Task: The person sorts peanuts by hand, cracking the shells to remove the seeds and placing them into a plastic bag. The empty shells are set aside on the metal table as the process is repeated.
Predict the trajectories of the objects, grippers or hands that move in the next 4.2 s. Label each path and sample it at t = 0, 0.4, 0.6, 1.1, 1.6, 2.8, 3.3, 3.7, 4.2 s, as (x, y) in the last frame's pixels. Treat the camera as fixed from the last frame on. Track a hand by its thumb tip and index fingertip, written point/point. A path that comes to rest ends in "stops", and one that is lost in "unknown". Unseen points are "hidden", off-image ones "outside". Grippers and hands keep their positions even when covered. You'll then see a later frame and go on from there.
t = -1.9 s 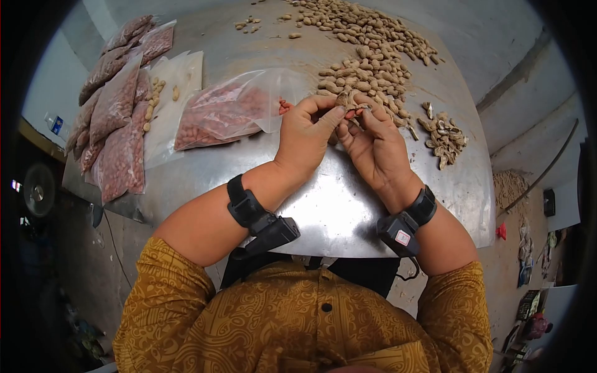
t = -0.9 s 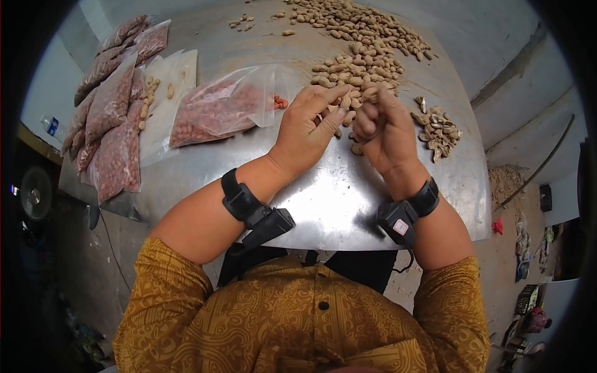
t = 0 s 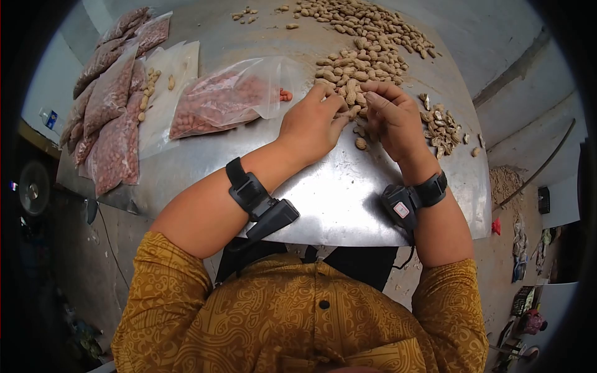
peanut pod: (353, 112) (347, 100) (352, 101) (352, 104) (356, 96) (352, 97) (384, 92) hidden hidden
peanut pod: hidden hidden hidden hidden hidden hidden hidden (335, 102) (348, 100)
left hand: (344, 120)/(342, 108) (350, 108)/(349, 96) (348, 107)/(347, 97) (348, 117)/(347, 111) (349, 101)/(352, 107) (348, 104)/(350, 100) (349, 108)/(347, 107) (327, 130)/(328, 118) (338, 98)/(343, 90)
right hand: (369, 96)/(364, 89) (359, 100)/(356, 95) (360, 101)/(356, 97) (355, 106)/(350, 107) (361, 98)/(355, 97) (356, 101)/(349, 98) (379, 86)/(370, 91) (427, 76)/(414, 72) (361, 103)/(354, 91)

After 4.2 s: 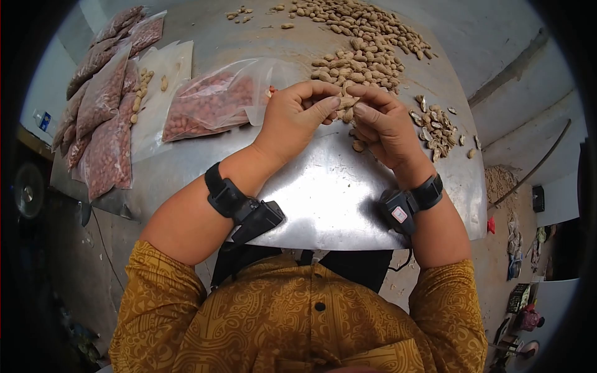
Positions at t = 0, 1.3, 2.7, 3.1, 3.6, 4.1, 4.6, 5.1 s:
peanut pod: hidden hidden hidden hidden hidden (376, 139) (353, 116) (340, 102)
left hand: (336, 101)/(340, 93) (351, 112)/(351, 117) (329, 95)/(328, 85) (342, 118)/(339, 110) (345, 121)/(343, 106) (343, 121)/(341, 104) (350, 119)/(352, 104) (341, 107)/(345, 101)
right hand: (359, 107)/(352, 94) (368, 100)/(359, 99) (351, 107)/(339, 95) (354, 108)/(340, 98) (463, 87)/(468, 81) (384, 145)/(386, 137) (359, 122)/(351, 129) (343, 114)/(336, 113)

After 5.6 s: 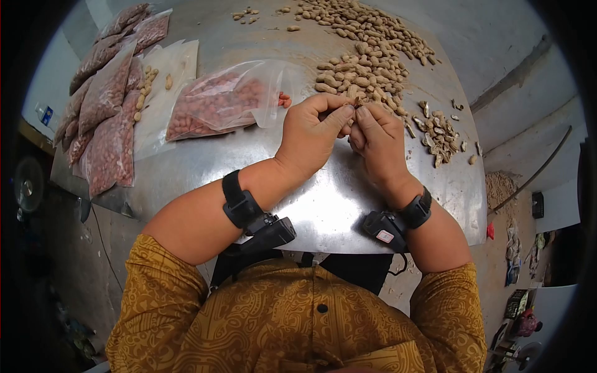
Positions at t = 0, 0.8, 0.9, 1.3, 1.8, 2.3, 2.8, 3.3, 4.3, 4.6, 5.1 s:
peanut pod: (355, 104) (372, 102) (371, 103) (350, 103) hidden hidden hidden hidden hidden hidden hidden
handful of red peanut kernels: hidden (367, 131) (368, 131) (375, 117) (383, 102) (389, 90) hidden hidden hidden hidden hidden
left hand: (350, 109)/(355, 106) (351, 119)/(367, 110) (351, 119)/(362, 106) (346, 106)/(348, 93) (353, 113)/(356, 102) (368, 228)/(359, 218) (355, 239)/(349, 225) (359, 233)/(362, 218) (351, 120)/(351, 106) (354, 124)/(352, 105) (355, 126)/(355, 104)
right hand: (359, 109)/(347, 118) (377, 103)/(361, 107) (375, 102)/(361, 106) (348, 113)/(342, 115) (428, 88)/(417, 82) (405, 68)/(387, 69) (325, 47)/(319, 50) (377, 124)/(372, 116) (360, 115)/(353, 102) (366, 111)/(356, 105) (369, 110)/(366, 106)

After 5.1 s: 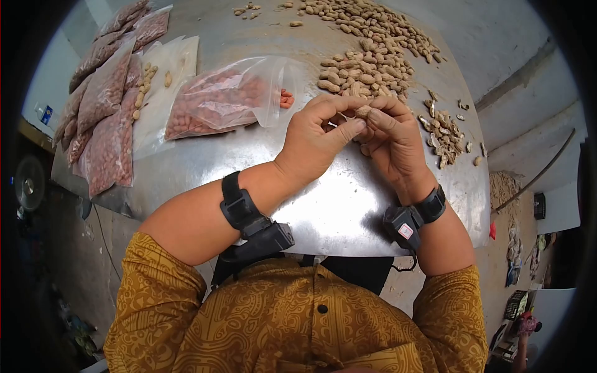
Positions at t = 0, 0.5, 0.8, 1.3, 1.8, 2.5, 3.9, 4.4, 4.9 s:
peanut pod: hidden hidden hidden hidden hidden hidden (359, 116) (359, 116) (364, 103)
left hand: (360, 126)/(361, 103) (363, 130)/(365, 129) (359, 133)/(357, 130) (365, 125)/(369, 126) (342, 104)/(362, 105) (339, 107)/(358, 110) (363, 126)/(364, 107) (356, 118)/(352, 116) (353, 105)/(358, 101)
right hand: (374, 110)/(372, 106) (367, 119)/(353, 114) (351, 120)/(354, 127) (372, 109)/(353, 117) (360, 119)/(357, 104) (372, 112)/(369, 103) (368, 118)/(362, 121) (356, 123)/(355, 129) (373, 107)/(363, 111)

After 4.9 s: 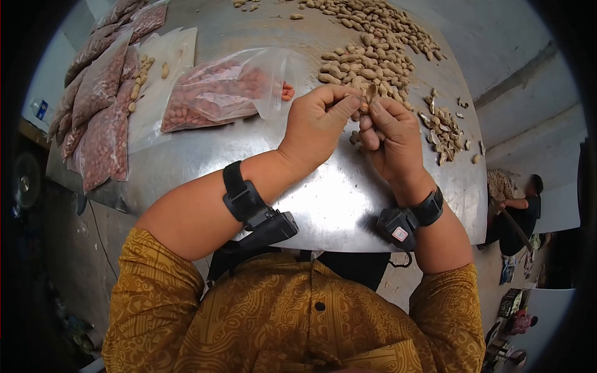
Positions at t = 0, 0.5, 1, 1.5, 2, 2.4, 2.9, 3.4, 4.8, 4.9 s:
peanut pod: (368, 97) (365, 95) (358, 97) (356, 102) (366, 94) (364, 99) (363, 97) (363, 100) hidden hidden
left hand: (357, 99)/(361, 95) (347, 92)/(365, 88) (341, 92)/(359, 97) (337, 93)/(354, 98) (342, 97)/(354, 103) (350, 97)/(353, 113) (354, 107)/(355, 112) (355, 110)/(359, 112) (340, 92)/(353, 107) (341, 93)/(353, 105)
right hand: (377, 101)/(367, 105) (382, 98)/(369, 97) (368, 109)/(361, 99) (364, 111)/(358, 98) (386, 97)/(373, 93) (374, 107)/(364, 97) (380, 104)/(371, 98) (371, 109)/(365, 98) (390, 106)/(385, 100) (391, 107)/(387, 100)

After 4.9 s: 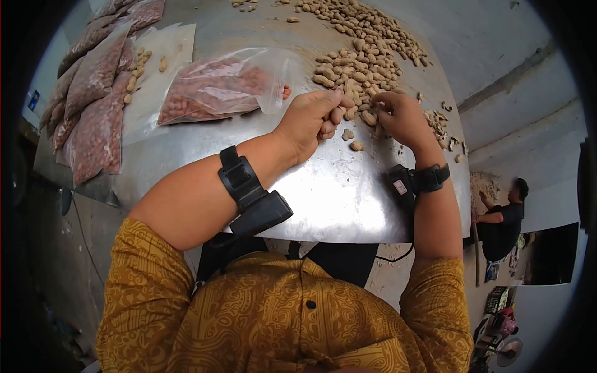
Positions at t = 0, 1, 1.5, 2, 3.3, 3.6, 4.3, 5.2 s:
peanut pod: (382, 106) (356, 112) (362, 105) hidden hidden hidden hidden hidden
peanut pod: hidden hidden hidden hidden (364, 109) (361, 110) (361, 111) (349, 117)
left hand: (339, 93)/(349, 104) (354, 120)/(351, 112) (356, 108)/(359, 102) (353, 96)/(357, 107) (362, 114)/(364, 104) (364, 119)/(368, 120) (362, 109)/(361, 120) (340, 104)/(349, 113)
right hand: (381, 107)/(378, 102) (360, 124)/(358, 104) (363, 117)/(370, 101) (442, 121)/(442, 104) (373, 111)/(366, 95) (370, 116)/(359, 91) (360, 121)/(353, 103) (357, 122)/(355, 109)

